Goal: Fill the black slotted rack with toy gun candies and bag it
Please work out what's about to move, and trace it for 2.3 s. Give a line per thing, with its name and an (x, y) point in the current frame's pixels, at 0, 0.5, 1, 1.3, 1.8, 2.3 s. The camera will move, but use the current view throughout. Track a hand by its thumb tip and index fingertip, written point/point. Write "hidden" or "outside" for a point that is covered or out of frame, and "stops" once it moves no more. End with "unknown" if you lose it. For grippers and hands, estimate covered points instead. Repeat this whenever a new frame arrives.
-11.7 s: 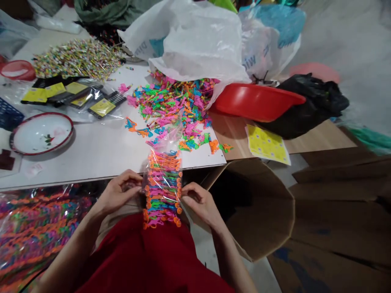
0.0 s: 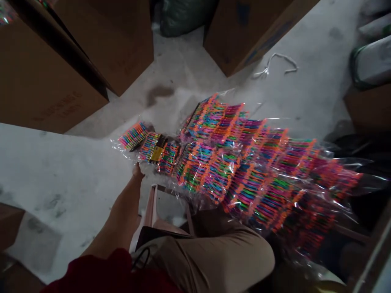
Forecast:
clear bag of racked toy gun candies: (153, 149) (154, 148) (132, 153) (125, 186) (128, 216) (155, 182)

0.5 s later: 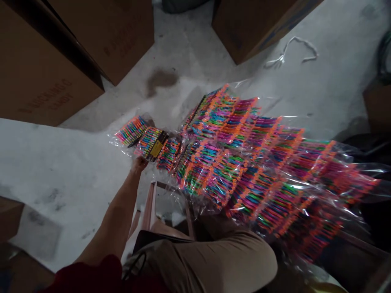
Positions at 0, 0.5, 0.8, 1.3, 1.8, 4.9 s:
clear bag of racked toy gun candies: (152, 145) (126, 156) (117, 195) (122, 223) (151, 186) (174, 157)
left hand: (143, 151)/(145, 152) (120, 164)/(122, 161) (114, 216)/(124, 216) (105, 238)/(112, 228) (141, 192)/(139, 190) (146, 155)/(148, 156)

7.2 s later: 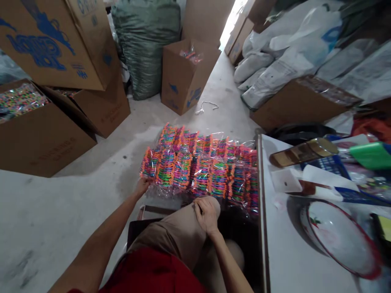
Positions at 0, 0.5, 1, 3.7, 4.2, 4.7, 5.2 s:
clear bag of racked toy gun candies: (134, 168) (147, 165) (150, 165) hidden hidden hidden hidden
right hand: (197, 203)/(192, 203) (197, 203)/(193, 202) (197, 203)/(193, 202) outside unknown

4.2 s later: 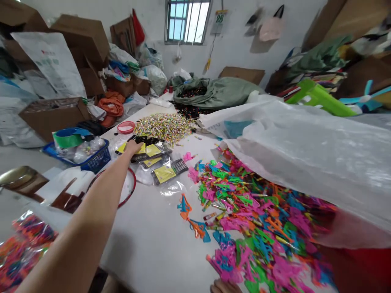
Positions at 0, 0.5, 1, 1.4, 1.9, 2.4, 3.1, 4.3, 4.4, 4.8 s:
black slotted rack with yellow label: (141, 146) (152, 137) outside outside outside outside (188, 292) (199, 285) stops
pink toy gun candy: hidden hidden hidden hidden hidden hidden (179, 236) (170, 259) (174, 261) (174, 261)
left hand: (144, 146)/(139, 146) (151, 142)/(146, 137) outside outside outside outside/(182, 287) outside/(176, 282) (159, 275)/(166, 260) (158, 276)/(164, 246) (182, 222)/(179, 205)

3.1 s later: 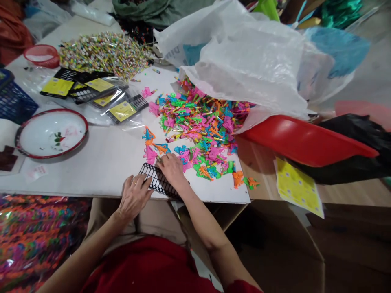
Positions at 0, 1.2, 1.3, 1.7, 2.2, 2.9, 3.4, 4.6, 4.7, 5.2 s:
black slotted rack with yellow label: (161, 181) (169, 176) stops
pink toy gun candy: (150, 155) (144, 167) stops
bunch of orange and blue toy gun candies: (148, 136) (148, 136) (148, 136) (148, 136) (153, 136) (152, 128) (154, 133) (156, 136) (154, 136) (130, 126)
left hand: (151, 189)/(152, 180) (139, 180)/(142, 172) (137, 180)/(138, 164) (147, 137)/(143, 129) (159, 120)/(158, 124) (136, 133)/(136, 129) (149, 134)/(147, 131) (146, 139)/(146, 136) (145, 140)/(145, 135) (132, 132)/(129, 124)
right hand: (161, 163)/(162, 162) (146, 173)/(145, 171) (160, 164)/(156, 159) (172, 140)/(170, 140) (157, 131)/(155, 126) (149, 135)/(148, 125) (154, 134)/(151, 127) (153, 137)/(153, 139) (150, 136)/(150, 138) (175, 133)/(172, 131)

